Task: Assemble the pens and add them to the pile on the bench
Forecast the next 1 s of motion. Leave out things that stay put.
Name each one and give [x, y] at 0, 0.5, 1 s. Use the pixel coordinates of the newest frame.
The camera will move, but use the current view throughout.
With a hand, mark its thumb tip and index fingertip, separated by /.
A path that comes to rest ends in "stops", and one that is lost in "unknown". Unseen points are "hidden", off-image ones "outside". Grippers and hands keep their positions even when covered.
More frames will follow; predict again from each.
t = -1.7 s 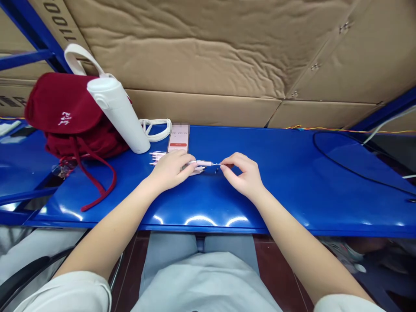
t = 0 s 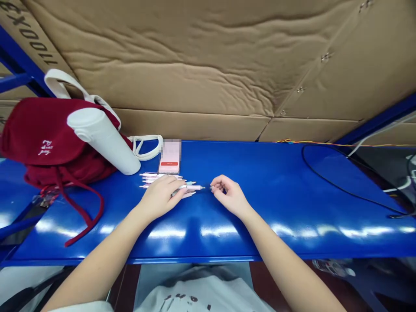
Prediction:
small metal pen tip: [212, 187] [207, 189] [203, 190]
right hand: [212, 190]/[211, 188] [206, 190]/[209, 188] [202, 189]/[204, 189]

